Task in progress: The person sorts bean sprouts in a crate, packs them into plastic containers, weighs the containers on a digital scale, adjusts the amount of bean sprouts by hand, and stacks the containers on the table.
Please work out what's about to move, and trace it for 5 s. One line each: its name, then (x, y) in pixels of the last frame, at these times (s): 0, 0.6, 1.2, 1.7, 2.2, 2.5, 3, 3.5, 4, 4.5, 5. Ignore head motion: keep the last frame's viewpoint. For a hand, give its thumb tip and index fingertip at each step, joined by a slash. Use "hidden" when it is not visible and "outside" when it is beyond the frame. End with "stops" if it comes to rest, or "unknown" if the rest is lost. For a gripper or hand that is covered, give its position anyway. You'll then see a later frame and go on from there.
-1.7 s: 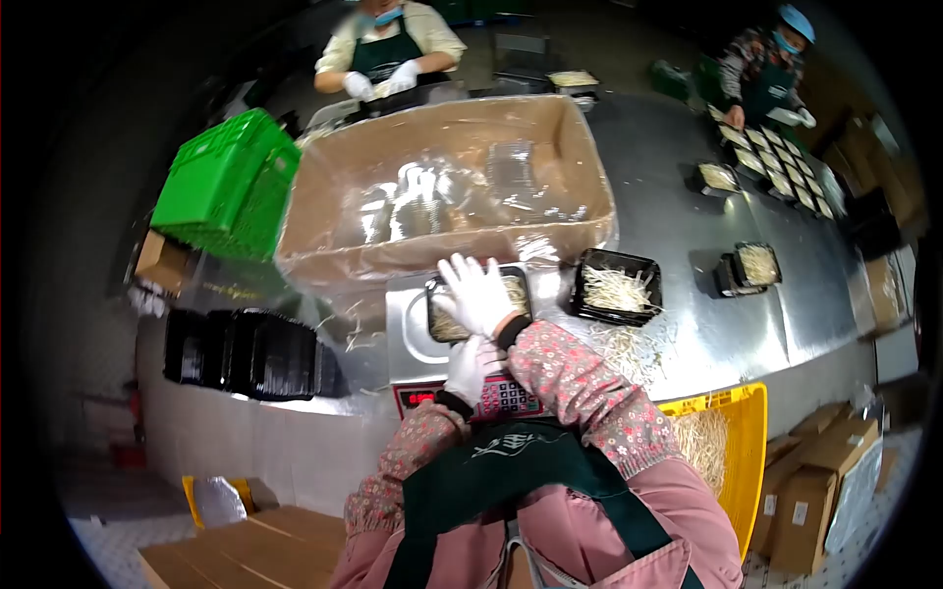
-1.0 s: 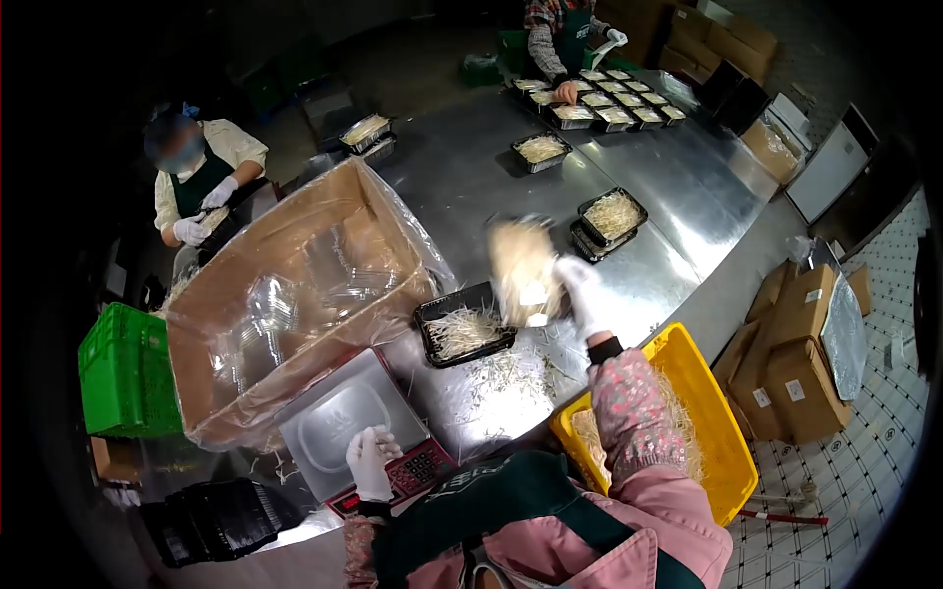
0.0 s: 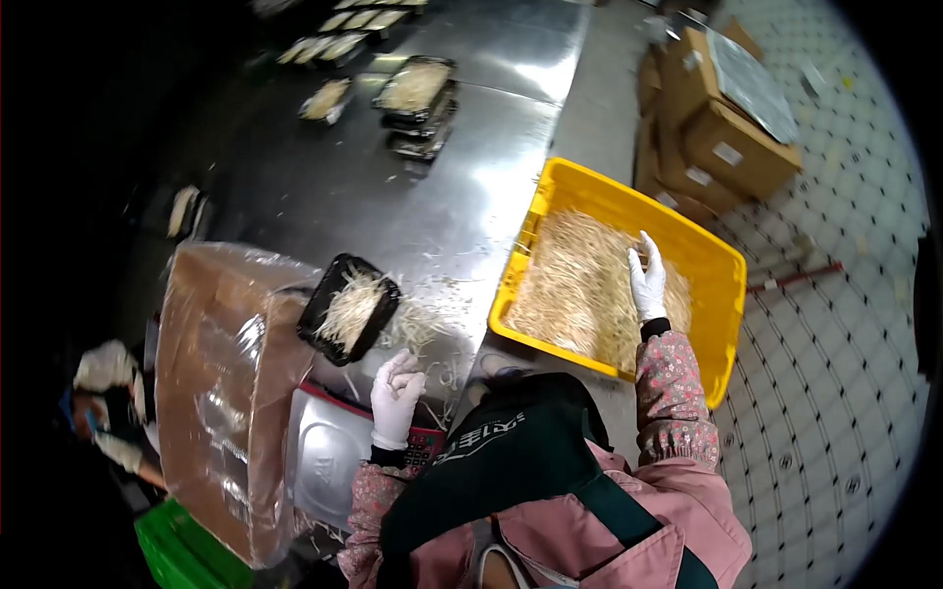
black plastic container of bean sprouts: (349, 308) (349, 308) (349, 308) (349, 308) (349, 308) (349, 308) (349, 308) (345, 309) (331, 415) (314, 477) (310, 486)
handful of bean sprouts: hidden hidden hidden hidden hidden (605, 303) (577, 307) (594, 293) (329, 438) (313, 485) (306, 495)
left hand: (420, 376)/(405, 353) (564, 332)/(573, 281) (571, 327)/(589, 284) (574, 325)/(573, 301) (571, 316)/(597, 300) (565, 312)/(573, 296) (391, 337)/(361, 330) (323, 351)/(313, 345) (322, 454)/(298, 441) (319, 495)/(293, 493) (316, 502)/(287, 501)
right hand: (629, 254)/(641, 234) (607, 353)/(621, 306) (603, 333)/(600, 289) (612, 326)/(607, 311) (625, 298)/(622, 291) (603, 309)/(606, 288) (578, 322)/(582, 303) (599, 310)/(599, 286) (366, 405)/(332, 394) (330, 481)/(308, 477) (304, 473)/(268, 473)

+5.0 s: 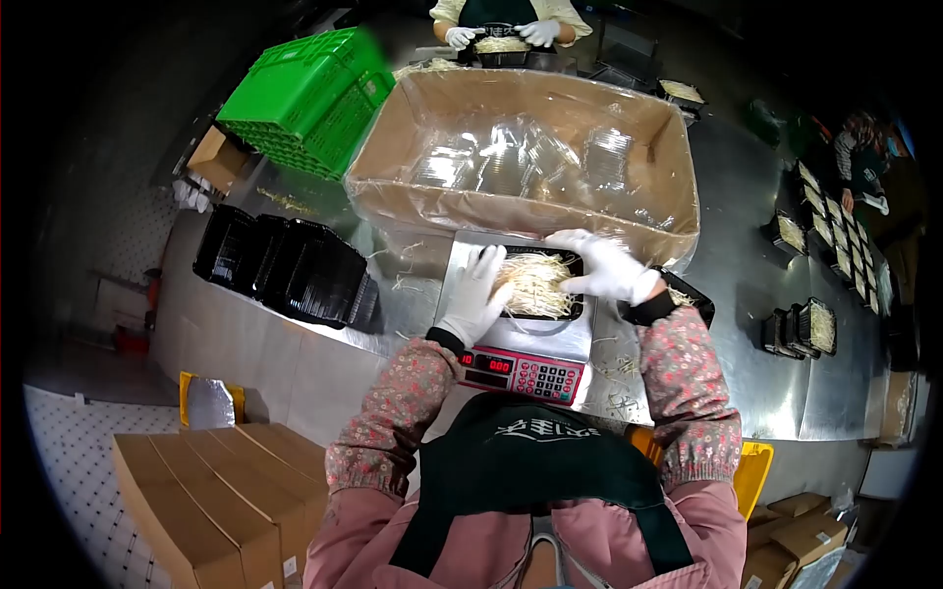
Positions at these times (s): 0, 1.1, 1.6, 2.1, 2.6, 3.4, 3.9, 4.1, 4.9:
black plastic container of bean sprouts: (533, 284) (517, 262) (550, 290) stops
left hand: (505, 287)/(496, 250) (531, 274)/(548, 255) (639, 352)/(656, 341) (699, 486)/(708, 482) (703, 506)/(708, 505) (678, 482)/(697, 481) (657, 497)/(693, 495) (635, 500)/(674, 497) (644, 498)/(665, 505)
right hand: (567, 287)/(552, 239) (550, 301)/(583, 261) (688, 502)/(712, 514) (667, 548)/(669, 563) (671, 542)/(661, 551) (671, 536)/(686, 536) (662, 524)/(685, 527) (631, 523)/(667, 517) (667, 525)/(681, 519)

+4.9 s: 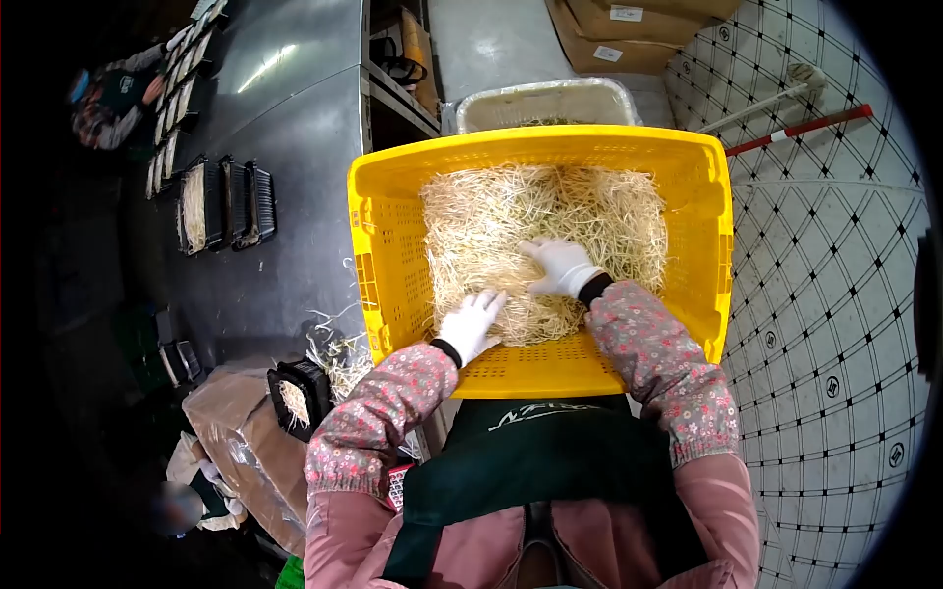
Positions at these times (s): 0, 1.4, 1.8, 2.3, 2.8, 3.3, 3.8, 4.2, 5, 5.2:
black plastic container of bean sprouts: (339, 519) (339, 519) (339, 519) (339, 519) (339, 519) (352, 542) outside outside stops
handful of bean sprouts: hidden hidden (519, 279) (510, 257) (301, 554) (341, 561) hidden hidden hidden hidden
left hand: (495, 340)/(503, 292) (477, 358)/(469, 340) (460, 411)/(452, 393) (429, 483)/(415, 473) (366, 588)/(355, 582) (356, 573)/(340, 563) outside outside outside outside
right hand: (532, 281)/(525, 243) (542, 288)/(542, 251) (514, 294)/(516, 267) (509, 269)/(510, 256) (310, 560)/(299, 549) (377, 573)/(346, 561) outside/(288, 572) outside/(318, 585) outside outside

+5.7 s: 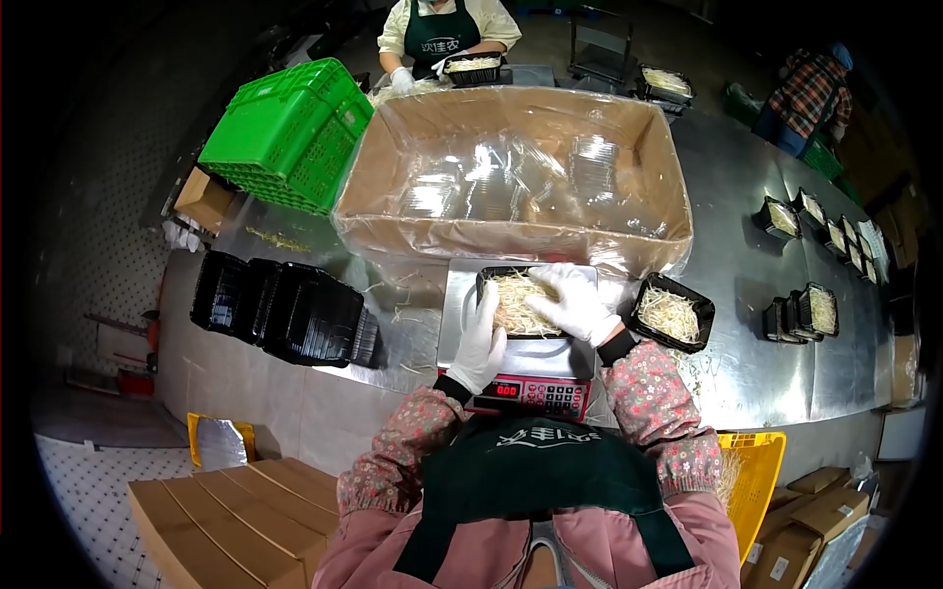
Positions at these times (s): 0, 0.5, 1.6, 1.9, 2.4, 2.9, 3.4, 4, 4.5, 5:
black plastic container of bean sprouts: (523, 303) (522, 304) (529, 306) (536, 308) (532, 306) (535, 306) (546, 311) (536, 321) (538, 310) (540, 330)
left hand: (496, 329)/(491, 285) (468, 329)/(458, 292) (471, 327)/(470, 318) (517, 308)/(518, 298) (534, 304)/(535, 273) (544, 311)/(541, 277) (527, 301)/(536, 281) (482, 299)/(487, 274) (550, 331)/(529, 253) (441, 277)/(460, 256)
right hand: (533, 298)/(537, 274) (533, 315)/(525, 282) (572, 293)/(568, 278) (580, 284)/(573, 272) (554, 299)/(564, 268) (633, 207)/(640, 194) (662, 209)/(658, 210) (671, 201)/(672, 198) (665, 203)/(664, 195) (608, 329)/(589, 297)

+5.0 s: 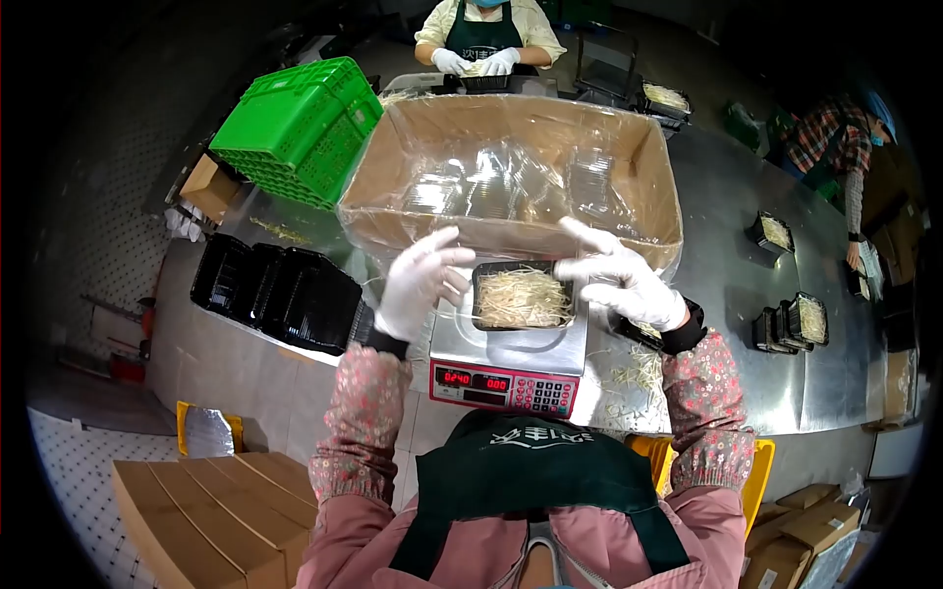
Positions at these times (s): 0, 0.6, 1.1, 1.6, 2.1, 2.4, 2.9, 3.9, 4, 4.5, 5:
black plastic container of bean sprouts: (522, 296) (523, 295) (524, 300) (529, 304) (530, 309) (527, 311) (528, 317) (508, 298) (500, 301) (513, 310) (522, 320)
left hand: (438, 251)/(457, 238) (476, 266)/(474, 256) (475, 281)/(478, 277) (482, 294)/(482, 289) (481, 298)/(482, 290) (480, 295)/(479, 290) (482, 295)/(481, 291) (559, 375)/(561, 353) (585, 395)/(593, 369) (485, 306)/(476, 284) (490, 264)/(480, 284)
right hand: (583, 296)/(566, 267) (560, 265)/(563, 255) (554, 261)/(556, 265) (555, 258)/(556, 264) (556, 268)/(558, 269) (569, 273)/(565, 274) (548, 255)/(559, 270) (540, 279)/(533, 267) (533, 277)/(520, 267) (549, 303)/(549, 295) (532, 253)/(545, 265)

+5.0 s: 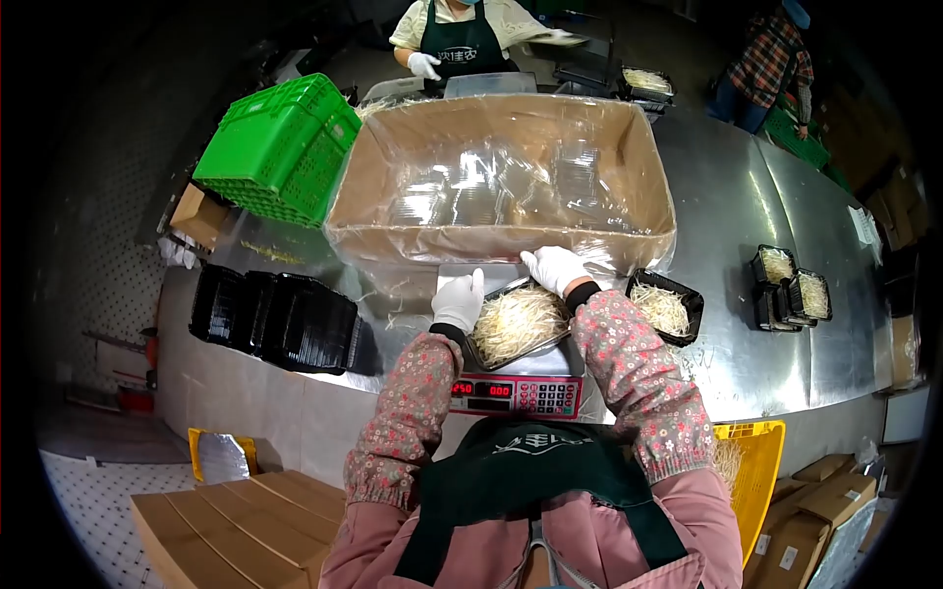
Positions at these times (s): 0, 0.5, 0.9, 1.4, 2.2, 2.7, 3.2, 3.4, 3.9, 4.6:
black plastic container of bean sprouts: (517, 324) (521, 324) (534, 341) (522, 322) (552, 330) (807, 283) (828, 291) stops
left hand: (479, 271)/(472, 292) (479, 283)/(475, 297) (499, 362)/(492, 365) (488, 347)/(483, 347) (518, 366)/(510, 367) (616, 357)/(616, 348) (602, 356)/(604, 351) (609, 365)/(610, 358) (672, 446)/(692, 426) (658, 489)/(691, 488)
right hand: (521, 255)/(536, 267) (526, 250)/(536, 268) (542, 264)/(552, 281) (550, 246)/(550, 271) (573, 344)/(582, 324) (810, 307)/(816, 312) (826, 314)/(815, 323) (780, 364)/(776, 363) (704, 560)/(705, 560) (656, 514)/(694, 501)

